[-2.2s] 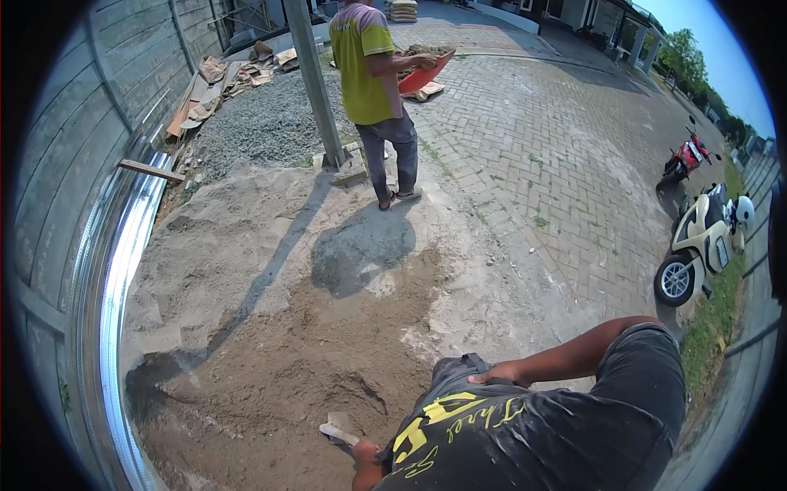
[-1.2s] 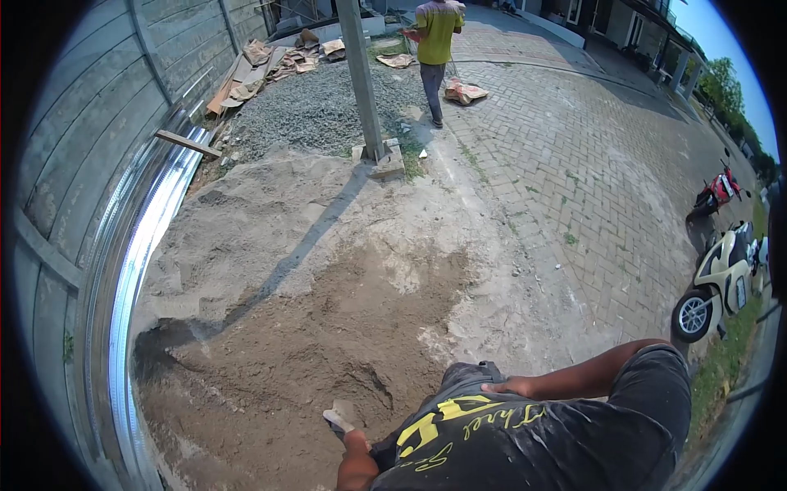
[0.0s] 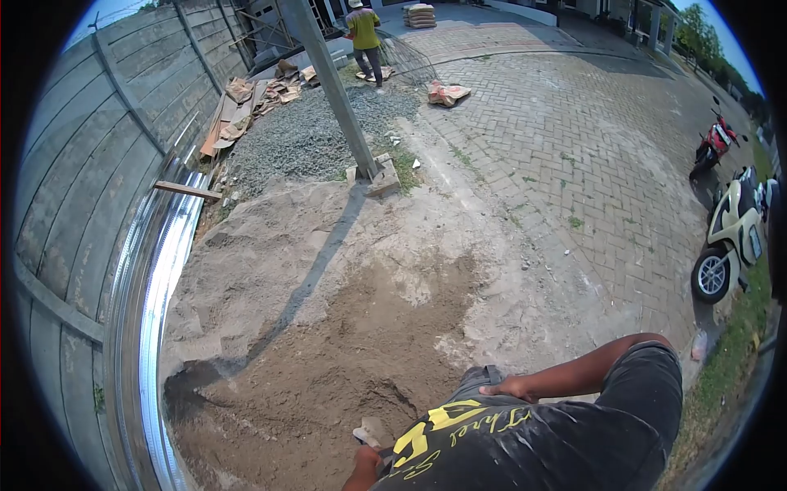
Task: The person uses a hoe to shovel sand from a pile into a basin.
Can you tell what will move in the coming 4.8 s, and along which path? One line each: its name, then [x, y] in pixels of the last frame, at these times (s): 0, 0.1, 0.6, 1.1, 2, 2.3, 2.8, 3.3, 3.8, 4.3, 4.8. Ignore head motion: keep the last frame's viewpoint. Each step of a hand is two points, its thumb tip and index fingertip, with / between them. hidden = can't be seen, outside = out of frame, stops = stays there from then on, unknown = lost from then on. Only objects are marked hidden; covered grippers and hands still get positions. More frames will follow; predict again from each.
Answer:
wooden-handled hoe: [368, 437] [368, 437] [365, 436] [364, 437] [361, 438] [363, 437] [358, 439] [361, 442] [377, 436] [240, 409] [307, 427]
left hand: [380, 453]/[374, 455] [376, 453]/[369, 455] [369, 454]/[360, 456] [368, 453]/[361, 455] [368, 453]/[362, 455] [374, 451]/[367, 454] [389, 440]/[382, 450] [415, 443]/[417, 447] [448, 444]/[454, 448] [295, 420]/[302, 425] [363, 440]/[371, 444]
right hand: [478, 389]/[490, 403] [479, 389]/[490, 402] [479, 390]/[493, 402] [480, 391]/[493, 404] [478, 388]/[492, 402] [477, 390]/[494, 404] [468, 396]/[496, 390] [388, 425]/[392, 407] [385, 451]/[392, 446] [253, 418]/[251, 408] [324, 439]/[322, 431]

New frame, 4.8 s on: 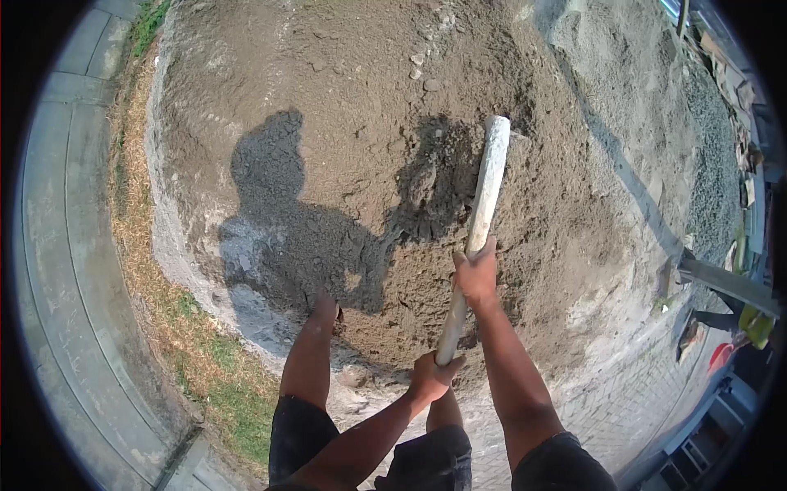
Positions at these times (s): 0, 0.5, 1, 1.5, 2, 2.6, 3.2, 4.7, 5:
wooden-handled hoe: [484, 203] [381, 52] [443, 234] [527, 210] [548, 279] [442, 313] [602, 394] [570, 374] [659, 404]
left hand: [464, 356]/[453, 366] [415, 215]/[407, 227] [449, 408]/[442, 409] [493, 335]/[475, 342] [476, 446]/[466, 441] [448, 420]/[438, 431] outside [595, 461]/[582, 462] outside
right hand: [459, 249]/[475, 239] [369, 87]/[396, 77] [424, 297]/[444, 280] [509, 222]/[512, 224] [495, 374]/[514, 356] [419, 321]/[435, 317] [564, 375]/[560, 381] [543, 361]/[542, 363] [630, 399]/[628, 398]

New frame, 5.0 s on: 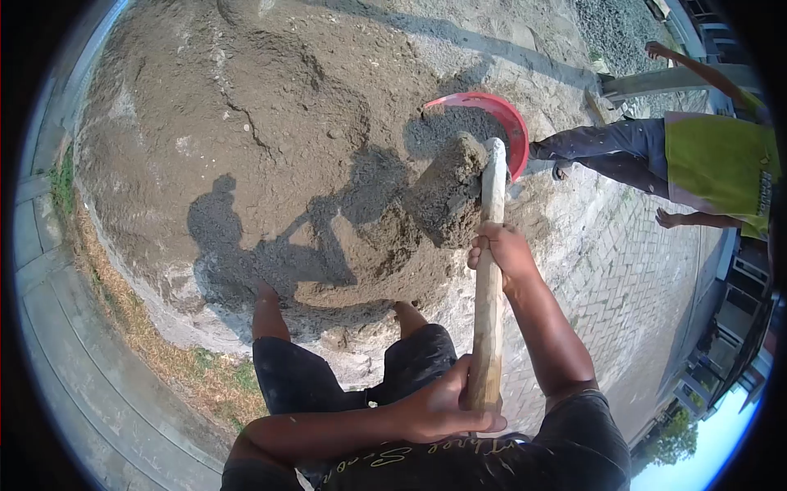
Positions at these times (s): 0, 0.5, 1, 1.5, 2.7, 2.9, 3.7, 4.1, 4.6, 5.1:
wooden-handled hoe: [492, 215] [611, 137] [341, 256] [362, 244] [389, 216] [355, 272] [360, 279] [359, 282] [357, 275] [358, 282]
left hand: [497, 410]/[498, 368] [491, 249]/[485, 231] [353, 334]/[347, 343] [396, 304]/[392, 315] [372, 348]/[364, 349] [350, 325]/[341, 329] [346, 264]/[346, 274] [347, 269]/[342, 282] [330, 270]/[334, 274] [330, 284]/[335, 285]
right hand: [475, 228]/[479, 229] [562, 153]/[577, 149] [336, 258]/[342, 255] [362, 244]/[365, 244] [398, 301]/[414, 281] [469, 363]/[481, 349] [508, 481]/[475, 464] [504, 474]/[477, 465] [509, 471]/[481, 466] [517, 477]/[493, 474]

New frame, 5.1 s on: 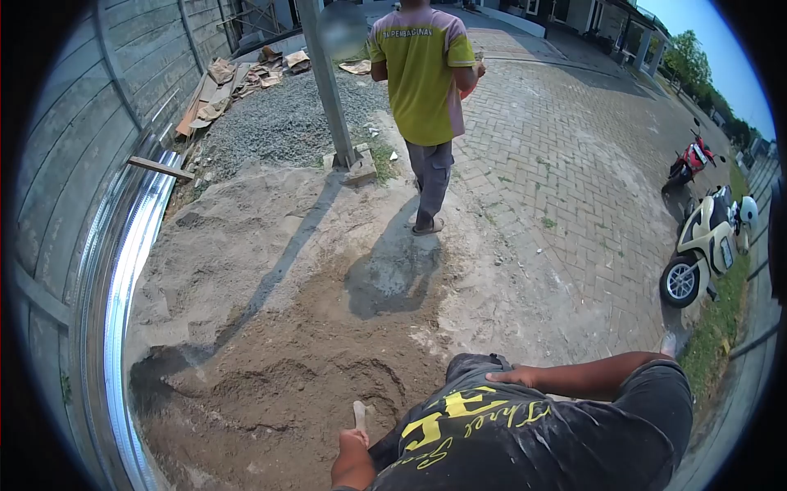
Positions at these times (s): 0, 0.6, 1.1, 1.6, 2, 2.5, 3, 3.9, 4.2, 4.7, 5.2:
wooden-handled hoe: [360, 416] [362, 417] [361, 416] [361, 416] [360, 417] [358, 416] [357, 416] [356, 417] [357, 417] [345, 430] [375, 435]
left hand: [351, 431]/[355, 429] [374, 443]/[371, 438] [370, 431]/[370, 429] [367, 431]/[367, 428] [362, 434]/[366, 434] [363, 433]/[366, 434] [365, 434]/[365, 433] [364, 432]/[365, 434] [362, 433]/[364, 435] [364, 438]/[367, 440] [423, 455]/[421, 460]
right hand: [486, 376]/[492, 392] [478, 370]/[487, 387] [467, 364]/[476, 382] [468, 363]/[477, 381] [471, 365]/[480, 383] [470, 364]/[480, 381] [468, 362]/[476, 380] [469, 363]/[478, 380] [468, 365]/[480, 380] [471, 383]/[462, 373] [380, 440]/[389, 438]

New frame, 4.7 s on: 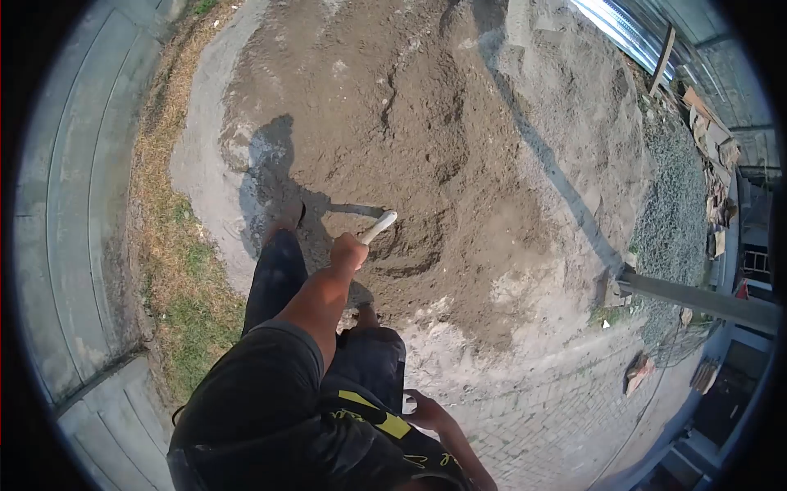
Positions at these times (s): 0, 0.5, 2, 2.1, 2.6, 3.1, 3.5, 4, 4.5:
wooden-handled hoe: [376, 228] [355, 245] [310, 130] [325, 142] outside [321, 69] [340, 124] [375, 43] [343, 176]
left hand: [360, 250]/[356, 250] [316, 300]/[310, 291] [313, 206]/[311, 207] [321, 235]/[319, 233] [313, 39]/[311, 37] [330, 114]/[331, 119] [327, 211]/[328, 208] [356, 136]/[357, 125] [340, 233]/[337, 238]
right hand: [395, 412]/[405, 393] [348, 245]/[345, 253] [304, 146]/[307, 150] [311, 167]/[318, 166] [288, 2]/outside [318, 85]/[335, 69] [319, 165]/[331, 161] [349, 51]/[367, 49] [339, 196]/[351, 194]

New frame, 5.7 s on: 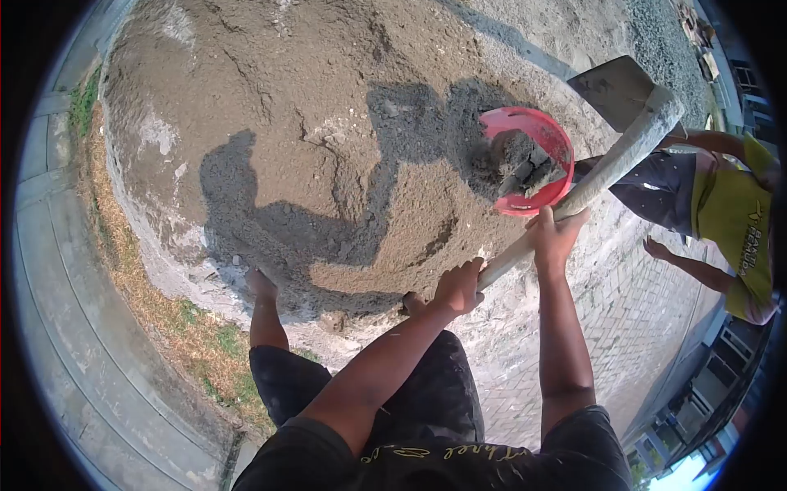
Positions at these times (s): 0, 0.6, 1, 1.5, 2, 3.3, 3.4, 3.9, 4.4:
wooden-handled hoe: [603, 176] [378, 228] [432, 226] [580, 211] [581, 143] [590, 221] [613, 203] [479, 196] [379, 264]
left hand: [485, 297]/[482, 267] [372, 323]/[364, 325] [492, 308]/[479, 320] [461, 341]/[460, 306] [470, 280]/[460, 265] [475, 346]/[472, 319] [493, 318]/[490, 297] [429, 365]/[415, 357] [348, 294]/[347, 296]
right hand: [547, 206]/[568, 201] [365, 240]/[372, 239] [424, 226]/[426, 227] [538, 237]/[553, 234] [532, 162]/[546, 164] [541, 253]/[555, 246] [561, 242]/[576, 235] [442, 274]/[451, 256] [481, 446]/[475, 433]

